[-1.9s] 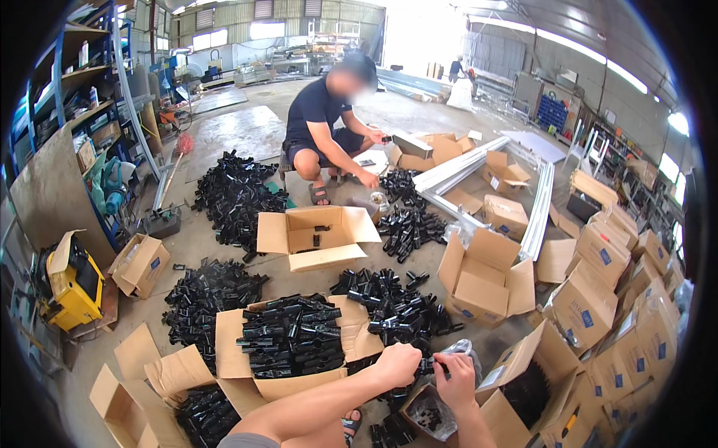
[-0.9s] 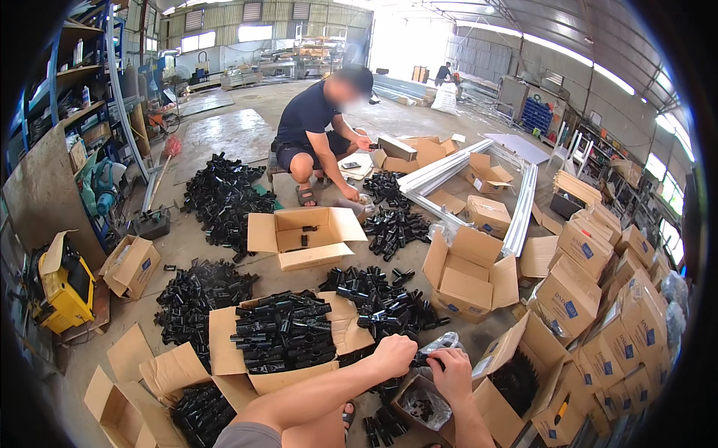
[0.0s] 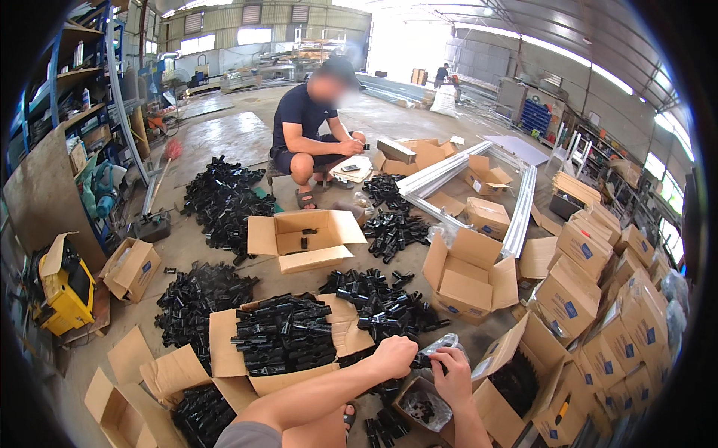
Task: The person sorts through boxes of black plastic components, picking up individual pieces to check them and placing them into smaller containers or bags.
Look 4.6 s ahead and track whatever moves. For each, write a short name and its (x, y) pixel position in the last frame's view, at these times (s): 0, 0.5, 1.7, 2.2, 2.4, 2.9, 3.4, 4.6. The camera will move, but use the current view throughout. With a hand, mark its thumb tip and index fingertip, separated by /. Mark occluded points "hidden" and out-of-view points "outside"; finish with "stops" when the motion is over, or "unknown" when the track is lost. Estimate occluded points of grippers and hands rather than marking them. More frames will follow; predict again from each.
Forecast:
black pipe joint connector: (423, 361) (416, 330) (418, 314) (418, 309) (418, 309) (433, 309) (437, 312) (453, 332)
left hand: (400, 364)/(402, 359) (420, 345)/(426, 314) (417, 325)/(407, 307) (416, 321)/(403, 301) (417, 323)/(407, 297) (433, 335)/(423, 301) (434, 340)/(426, 304) (443, 361)/(444, 328)
right hand: (433, 362)/(434, 356) (459, 363)/(457, 361) (410, 417)/(416, 414) (442, 385)/(442, 385) (452, 342)/(454, 336) (446, 307)/(449, 298) (450, 312)/(453, 305) (467, 328)/(466, 331)

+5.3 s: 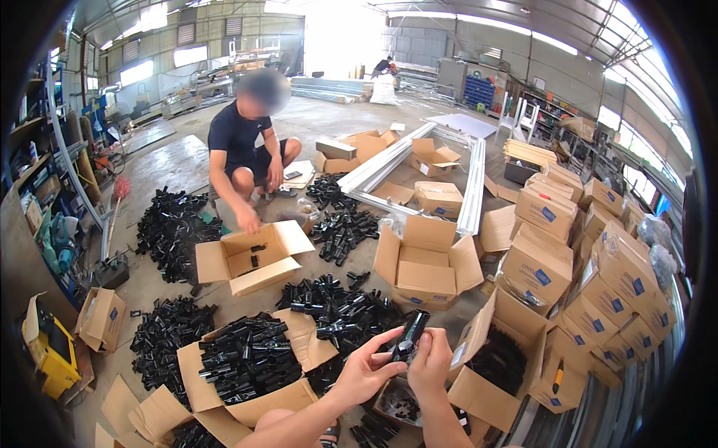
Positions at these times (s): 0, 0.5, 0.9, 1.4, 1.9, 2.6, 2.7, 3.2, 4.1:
black pipe joint connector: (408, 340) (415, 342) (419, 345) (424, 364) (420, 358) (420, 362) (419, 360) (421, 362) (405, 365)
left hand: (403, 366)/(400, 330) (413, 365)/(410, 331) (414, 368)/(415, 334) (408, 383)/(421, 349) (409, 380)/(417, 349) (401, 363)/(398, 360) (401, 358)/(401, 365) (410, 372)/(408, 383) (391, 386)/(389, 376)
right hand: (426, 334)/(424, 336) (432, 334)/(429, 335) (440, 334)/(434, 343) (438, 355)/(436, 347) (434, 359)/(432, 357) (427, 367)/(434, 353) (423, 369)/(432, 355) (423, 365)/(417, 356) (406, 368)/(404, 363)

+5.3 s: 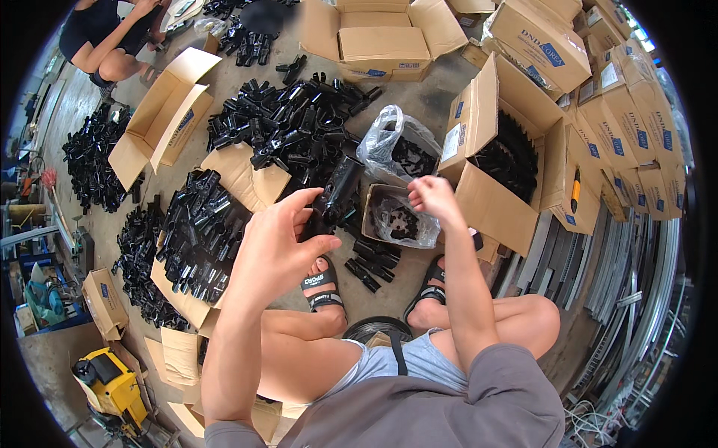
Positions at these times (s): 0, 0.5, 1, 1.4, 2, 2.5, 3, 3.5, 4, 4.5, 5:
black pipe joint connector: (334, 196) (339, 203) (336, 202) (332, 194) (336, 217) (338, 202) (359, 202) (363, 207) (313, 173) (297, 159) (285, 160)
left hand: (334, 244)/(317, 195) (339, 242)/(327, 195) (337, 237)/(324, 190) (324, 234)/(314, 191) (324, 241)/(323, 208) (338, 249)/(332, 188) (351, 252)/(347, 176) (359, 258)/(356, 184) (314, 220)/(289, 142) (299, 200)/(276, 135) (296, 201)/(267, 133)
right hand: (416, 180)/(411, 187) (400, 151)/(402, 147) (407, 148)/(410, 144) (380, 155)/(382, 136) (348, 219)/(346, 212) (382, 172)/(372, 146) (399, 180)/(384, 152) (393, 182)/(381, 156) (398, 219)/(400, 215) (396, 225)/(400, 221) (395, 216)/(397, 211)

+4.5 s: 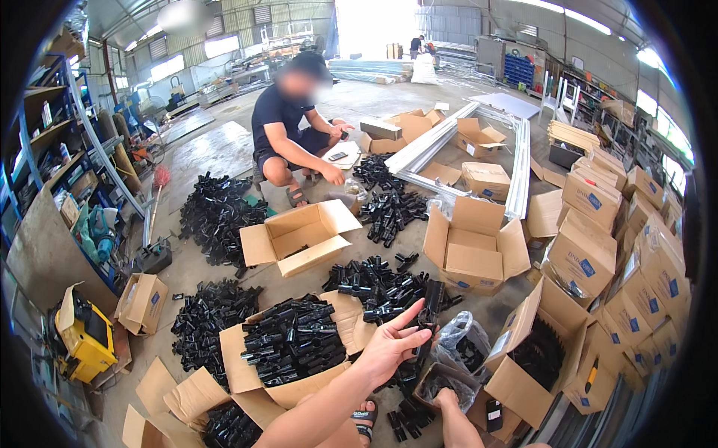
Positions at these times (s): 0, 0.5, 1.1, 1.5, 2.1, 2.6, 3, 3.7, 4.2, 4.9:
black pipe joint connector: (429, 317) (426, 315) (429, 307) (433, 309) (436, 309) (441, 313) (443, 316) (418, 331) (445, 368) (471, 373)
left hand: (425, 334)/(420, 303) (427, 332)/(418, 300) (429, 336)/(421, 297) (431, 338)/(425, 298) (433, 339)/(427, 298) (435, 344)/(432, 303) (438, 347)/(435, 307) (419, 347)/(413, 318) (440, 366)/(442, 356) (465, 386)/(461, 370)
right hand: (437, 398)/(441, 397) (440, 390)/(442, 387) (447, 313)/(453, 304) (445, 312)/(449, 303) (450, 309)/(450, 307) (455, 314)/(457, 313) (460, 310)/(455, 322) (493, 324)/(495, 340) (488, 385)/(487, 381) (473, 394)/(476, 392)

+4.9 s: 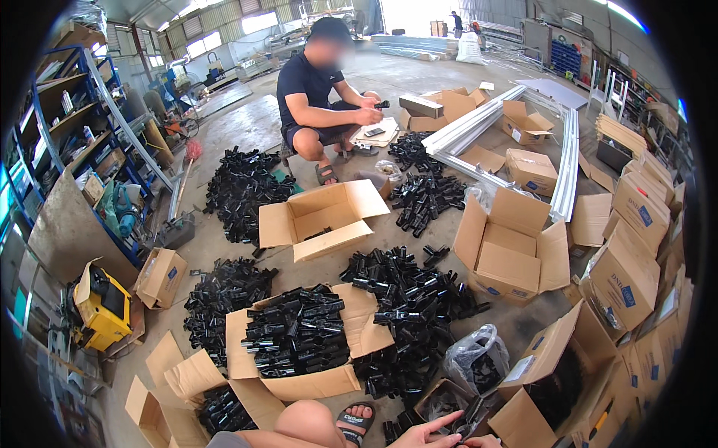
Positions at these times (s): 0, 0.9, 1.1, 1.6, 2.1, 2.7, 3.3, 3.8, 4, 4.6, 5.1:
black pipe joint connector: (470, 420) (476, 433) (476, 433) (476, 433) (476, 437) (473, 441) (377, 352) (204, 424) (215, 431) hidden hidden
left hand: (457, 436)/(462, 411) outside/(478, 425) outside/(477, 426) outside/(476, 425) outside/(470, 436) outside (386, 404)/(396, 377) (206, 432)/(201, 420) (219, 441)/(213, 427) (241, 435)/(236, 426) (248, 433)/(245, 427)
right hand: (464, 446)/(468, 443) (486, 440)/(490, 434) (485, 439)/(489, 434) (485, 439)/(488, 434) (472, 444)/(467, 438) (475, 442)/(468, 446) (490, 435)/(485, 425) outside/(484, 437) outside/(472, 438) outside/(453, 447) (398, 441)/(410, 438)

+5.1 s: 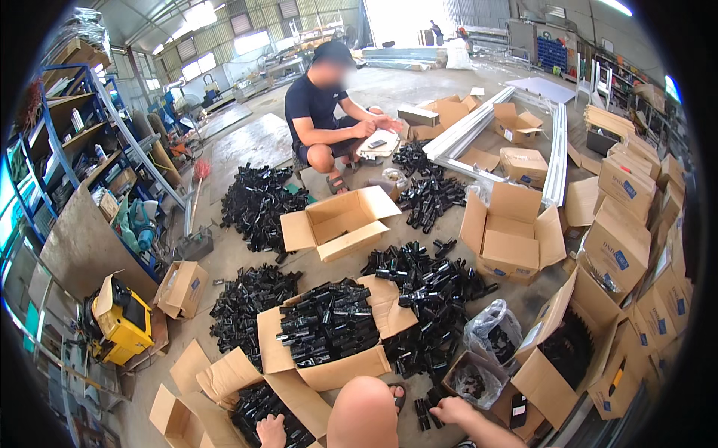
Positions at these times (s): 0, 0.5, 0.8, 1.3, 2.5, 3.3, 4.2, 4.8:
black connector half shell: hidden hidden hidden hidden hidden (407, 406) (473, 293) (503, 329)
black connector half shell: hidden hidden hidden hidden hidden hidden (506, 355) (510, 339)
left hand: (282, 428)/(279, 422) (308, 417)/(301, 408) (326, 381)/(341, 383) (330, 359)/(351, 372) (442, 357)/(442, 344) (443, 358)/(438, 342) (479, 302)/(484, 283) (505, 346)/(512, 335)
right hand: (429, 412)/(439, 410) (420, 414)/(430, 407) (422, 415)/(428, 411) (419, 418)/(421, 415) (415, 424)/(431, 416) (407, 406)/(405, 407) (505, 353)/(505, 353) (501, 355)/(506, 346)

